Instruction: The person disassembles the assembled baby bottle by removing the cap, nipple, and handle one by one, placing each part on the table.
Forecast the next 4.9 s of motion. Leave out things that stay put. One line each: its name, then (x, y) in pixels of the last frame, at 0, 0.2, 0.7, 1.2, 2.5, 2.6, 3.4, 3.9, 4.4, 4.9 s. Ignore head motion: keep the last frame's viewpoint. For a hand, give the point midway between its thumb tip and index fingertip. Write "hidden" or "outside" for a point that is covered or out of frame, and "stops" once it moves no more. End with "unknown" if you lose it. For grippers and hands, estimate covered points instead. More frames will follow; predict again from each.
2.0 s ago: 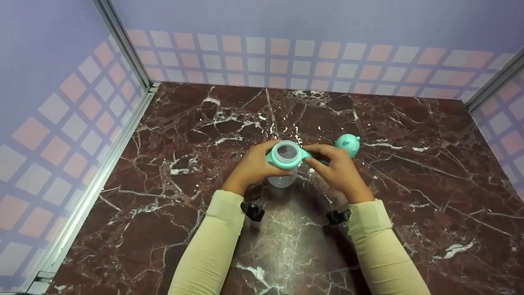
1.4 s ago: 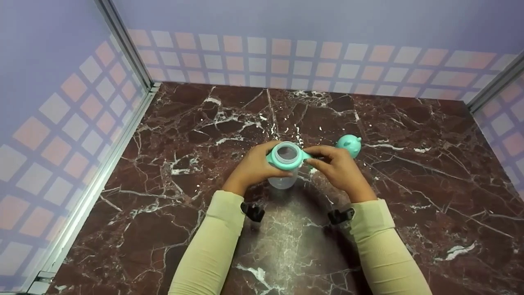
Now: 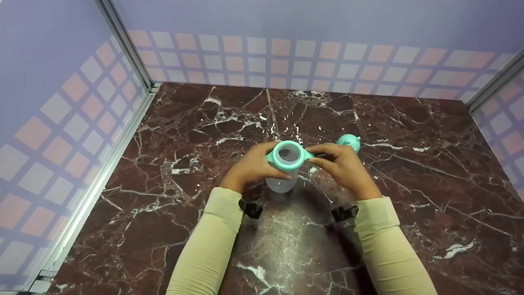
teal two-handled bottle ring: (288, 156) (289, 156) (290, 155) (293, 153) (310, 137) (312, 137) (321, 136) (326, 136) (330, 137) (334, 137)
right hand: (304, 154) (304, 154) (306, 153) (310, 151) (326, 141) (327, 141) (335, 142) (339, 143) (343, 144) (348, 145)

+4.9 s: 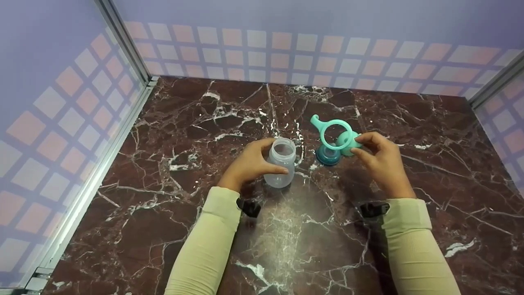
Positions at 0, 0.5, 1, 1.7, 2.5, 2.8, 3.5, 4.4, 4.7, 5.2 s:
teal two-handled bottle ring: (336, 134) (340, 137) (343, 138) (348, 138) stops
right hand: (349, 142) (353, 145) (357, 146) (359, 147) stops

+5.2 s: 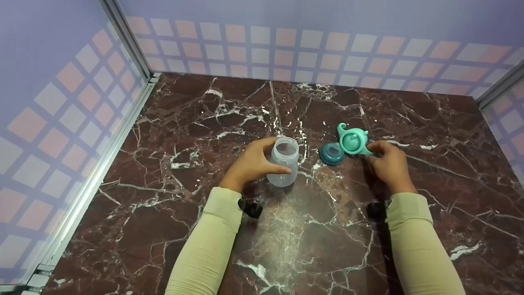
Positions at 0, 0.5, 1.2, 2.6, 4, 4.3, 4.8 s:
clear plastic baby bottle body: (283, 162) (285, 162) (285, 160) (287, 156) (291, 158) (293, 159) (295, 160)
right hand: (365, 148) (364, 143) (355, 140) (327, 145) (303, 153) (300, 154) (297, 154)

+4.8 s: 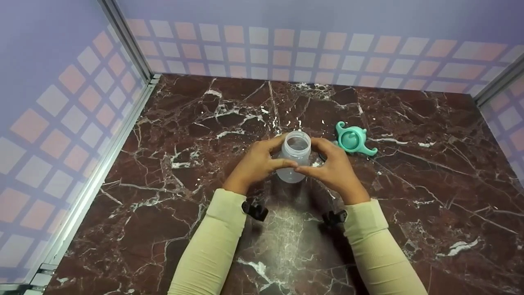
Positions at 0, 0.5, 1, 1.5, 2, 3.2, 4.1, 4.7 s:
clear plastic baby bottle body: (294, 158) (296, 158) (297, 158) (295, 156) (295, 153) (302, 135) (307, 134) (308, 135)
left hand: (294, 145) (294, 145) (293, 144) (293, 143) (291, 141) (283, 139) (281, 142) (280, 144)
right hand: (296, 152) (293, 152) (293, 151) (292, 150) (291, 146) (300, 128) (305, 127) (307, 128)

